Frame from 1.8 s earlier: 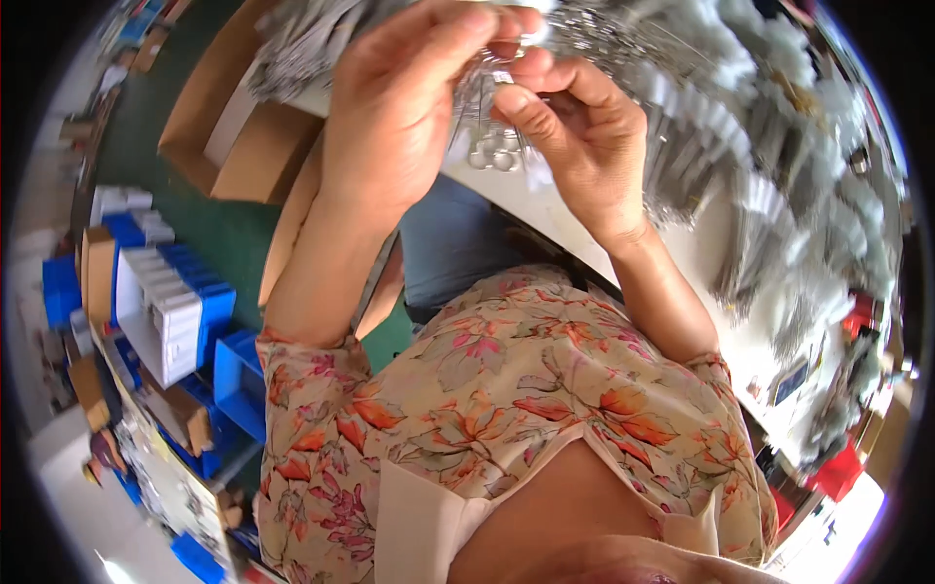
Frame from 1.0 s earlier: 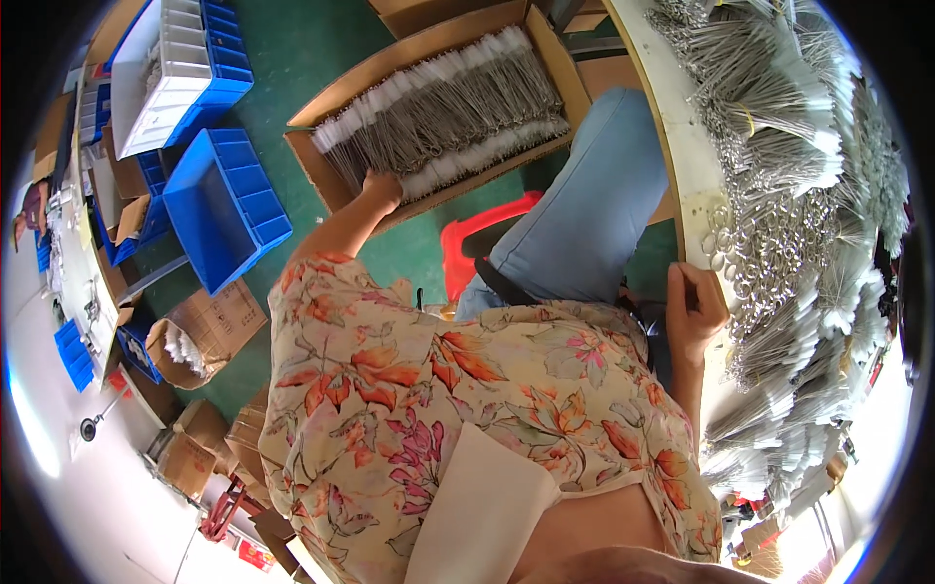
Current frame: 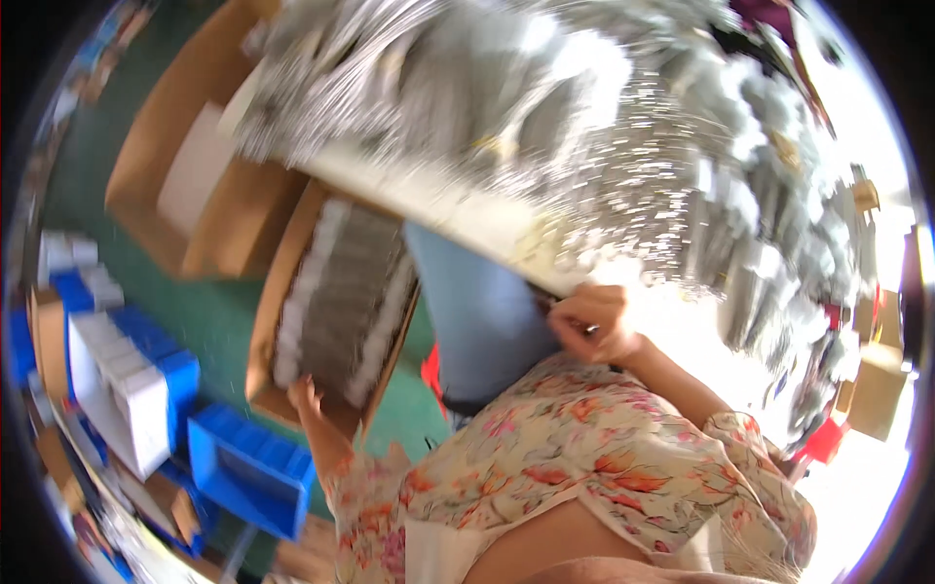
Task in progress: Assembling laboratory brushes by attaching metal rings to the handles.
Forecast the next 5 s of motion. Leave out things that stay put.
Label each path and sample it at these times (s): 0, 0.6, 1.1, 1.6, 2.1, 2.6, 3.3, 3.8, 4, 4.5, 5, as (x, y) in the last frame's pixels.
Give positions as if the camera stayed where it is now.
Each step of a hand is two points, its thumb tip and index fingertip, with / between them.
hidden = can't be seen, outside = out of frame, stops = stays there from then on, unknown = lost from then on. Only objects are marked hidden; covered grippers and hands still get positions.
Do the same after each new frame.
bunch of white-bristled wire brushes: hidden hidden hidden hidden hidden hidden hidden outside outside (684, 9) (805, 186)
left hand: (304, 372)/(303, 374) outside outside outside outside outside outside outside outside (673, 22)/(667, 26) (788, 205)/(789, 206)
right hand: (563, 318)/(561, 320) (746, 176)/(744, 168) (721, 97)/(722, 99) (815, 158)/(810, 157) (776, 189)/(775, 191) (799, 187)/(796, 185) (852, 244)/(848, 240) (804, 236)/(805, 238) (813, 235)/(812, 236) (838, 197)/(825, 186) (821, 227)/(802, 199)

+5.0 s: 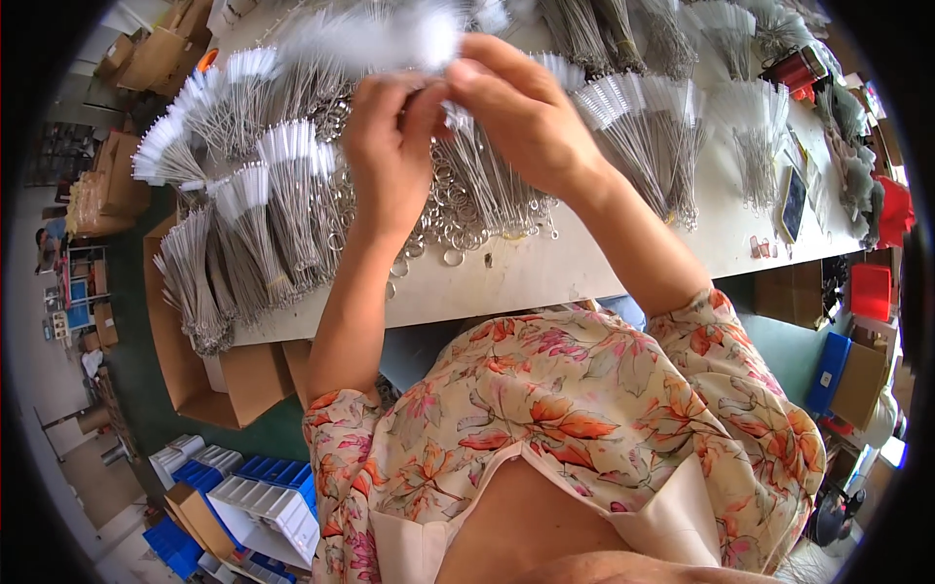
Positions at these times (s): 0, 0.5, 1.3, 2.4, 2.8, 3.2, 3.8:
bunch of white-bristled wire brushes: (409, 55) (510, 212) (631, 234) (474, 251) (480, 266) (535, 218) (422, 260)
metal ring: hidden hidden hidden (404, 243) (410, 263) (416, 283) (394, 259)
left hand: (433, 89)/(438, 84) (448, 256)/(384, 196) (335, 244)/(334, 234) (396, 243)/(400, 223) (409, 254)/(414, 240) (408, 288)/(420, 258) (390, 268)/(364, 232)
right hand: (466, 61)/(429, 65) (473, 195)/(462, 213) (571, 244)/(576, 239) (430, 273)/(423, 263) (440, 294)/(433, 283) (455, 297)/(441, 292) (403, 254)/(405, 264)

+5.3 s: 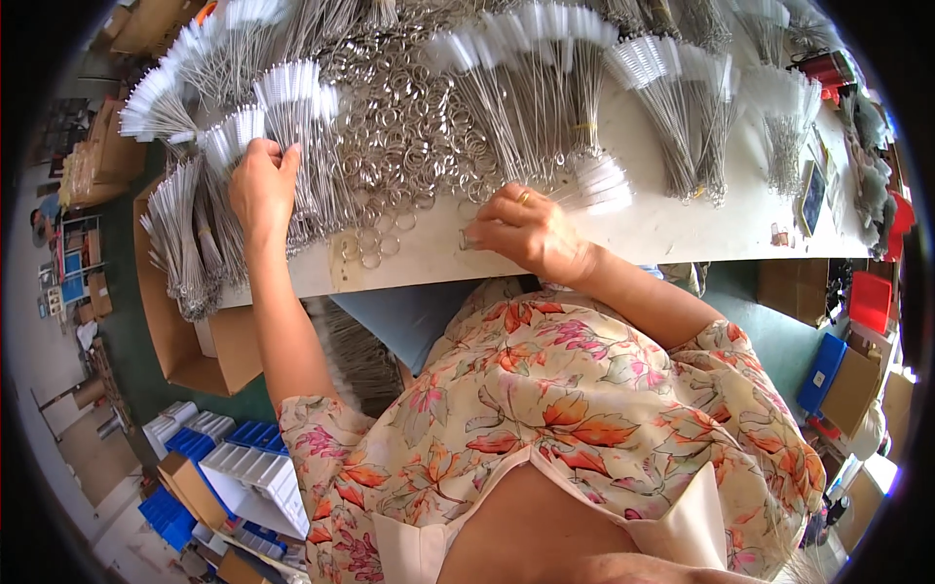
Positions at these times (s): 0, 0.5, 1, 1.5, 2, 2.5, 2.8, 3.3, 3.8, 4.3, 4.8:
bunch of white-bristled wire brushes: hidden (274, 152) (189, 223) (149, 189) (224, 144) (288, 123) (513, 40) (517, 73) (480, 67) (395, 192) (550, 181)
left hand: (293, 146)/(273, 153) (287, 162)/(286, 156) (210, 231)/(210, 233) (167, 204)/(166, 199) (213, 148)/(228, 136) (267, 136)/(295, 128) (523, 77)/(540, 79) (498, 125)/(524, 133) (473, 109)/(501, 117) (474, 99)/(467, 76) (528, 210)/(379, 8)
right hand: (492, 231)/(483, 225) (503, 85)/(513, 77) (725, 69)/(725, 64) (681, 95)/(680, 95) (806, 134)/(810, 134) unknown

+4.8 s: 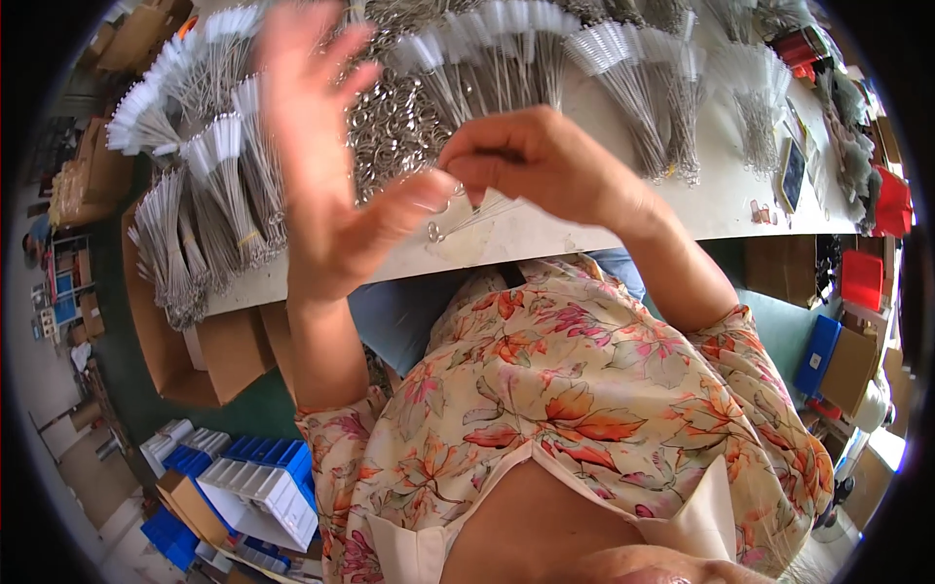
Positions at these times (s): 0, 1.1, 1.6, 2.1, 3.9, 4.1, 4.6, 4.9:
bunch of white-bristled wire brushes: (489, 215) (489, 215) (458, 197) (446, 191) (355, 381) (369, 414) hidden hidden
metal ring: (434, 232) (410, 222) (394, 175) (380, 135) hidden hidden hidden hidden
bunch of white-bristled wire brushes: (504, 164) (522, 205) (462, 196) (433, 195) (343, 396) (359, 422) hidden hidden
left hand: (473, 186)/(319, 15) (395, 217)/(398, 204) (393, 195)/(380, 143) (343, 148)/(352, 77) (373, 358)/(372, 353) (391, 392)/(385, 390) (201, 219)/(220, 201) (212, 59)/(203, 54)
right hand: (461, 163)/(452, 171) (439, 239)/(436, 229) (452, 165)/(444, 179) (410, 151)/(406, 137) (397, 276)/(396, 270) (393, 277)/(391, 272) (412, 164)/(409, 160) (479, 3)/(477, 4)

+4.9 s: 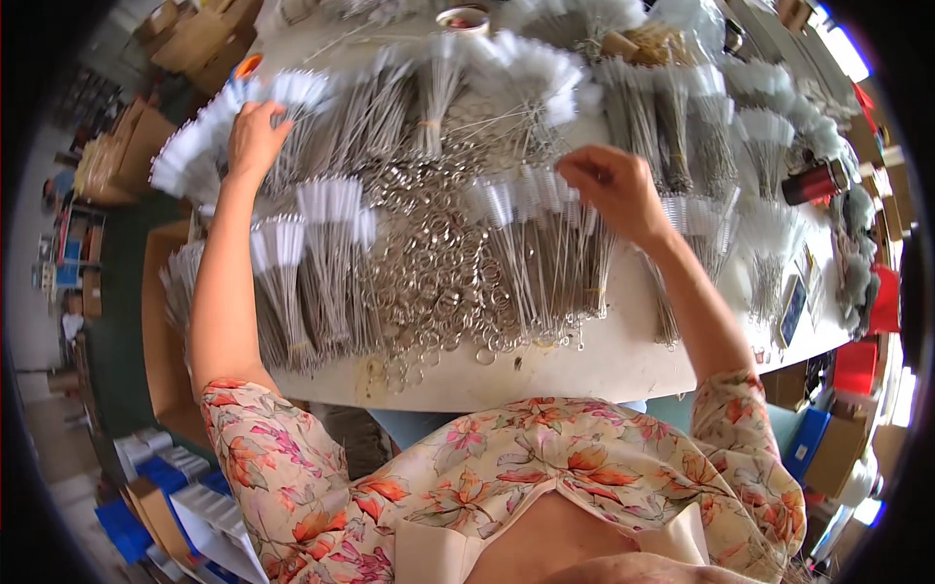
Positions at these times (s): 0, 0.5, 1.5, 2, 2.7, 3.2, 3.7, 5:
bunch of white-bristled wire brushes: hidden hidden (308, 37) (353, 182) (345, 278) (401, 243) (490, 344) (623, 356)
left hand: (285, 118)/(276, 107) (260, 130)/(259, 136) (318, 57)/(326, 54) (355, 223)/(367, 212) (345, 303)/(369, 301) (415, 274)/(435, 270) (541, 281)/(543, 271) (449, 347)/(438, 345)
right hand: (567, 172)/(563, 168) (512, 75)/(515, 71) (659, 102)/(663, 99) (650, 108)/(655, 104) (721, 126)/(731, 127) (780, 81)/(773, 85) (611, 262)/(578, 242) (562, 359)/(567, 349)

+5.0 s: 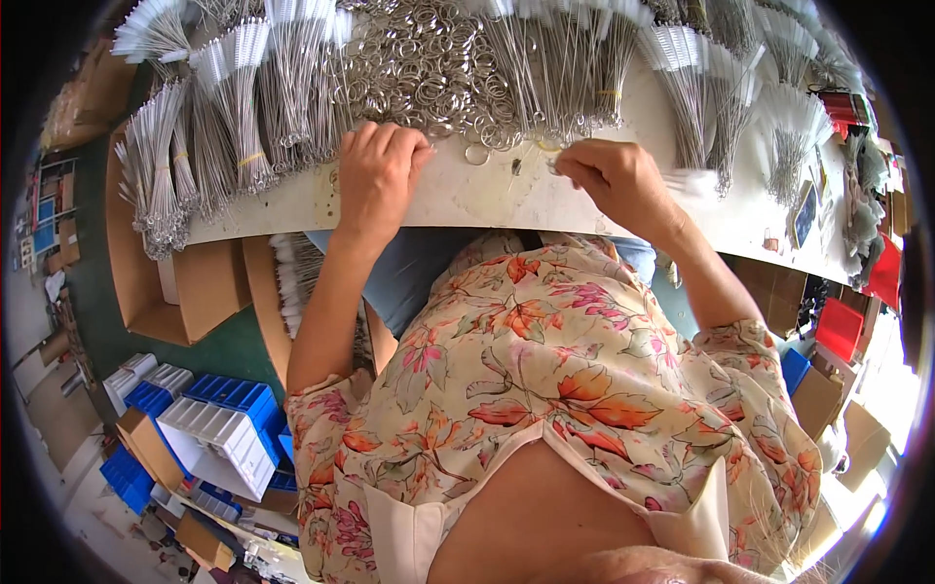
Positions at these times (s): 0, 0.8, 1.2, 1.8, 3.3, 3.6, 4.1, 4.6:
bunch of white-bristled wire brushes: (643, 175) (639, 116) (535, 96) (507, 131) (511, 143) (523, 139) (517, 152) (574, 176)
metal ring: hidden (488, 110) (475, 96) (479, 122) (469, 118) (466, 118) (475, 132) (474, 185)
left hand: (430, 151)/(417, 146) (475, 125)/(483, 77) (463, 113)/(456, 58) (451, 127)/(470, 73) (454, 134)/(461, 86) (454, 129)/(458, 81) (458, 141)/(475, 98) (380, 78)/(373, 73)
right hand: (570, 171)/(575, 163) (525, 166)/(515, 147) (544, 92)/(524, 79) (512, 127)/(494, 129) (493, 110)/(488, 102) (491, 122)/(492, 107) (501, 137)/(491, 121) (504, 195)/(482, 183)

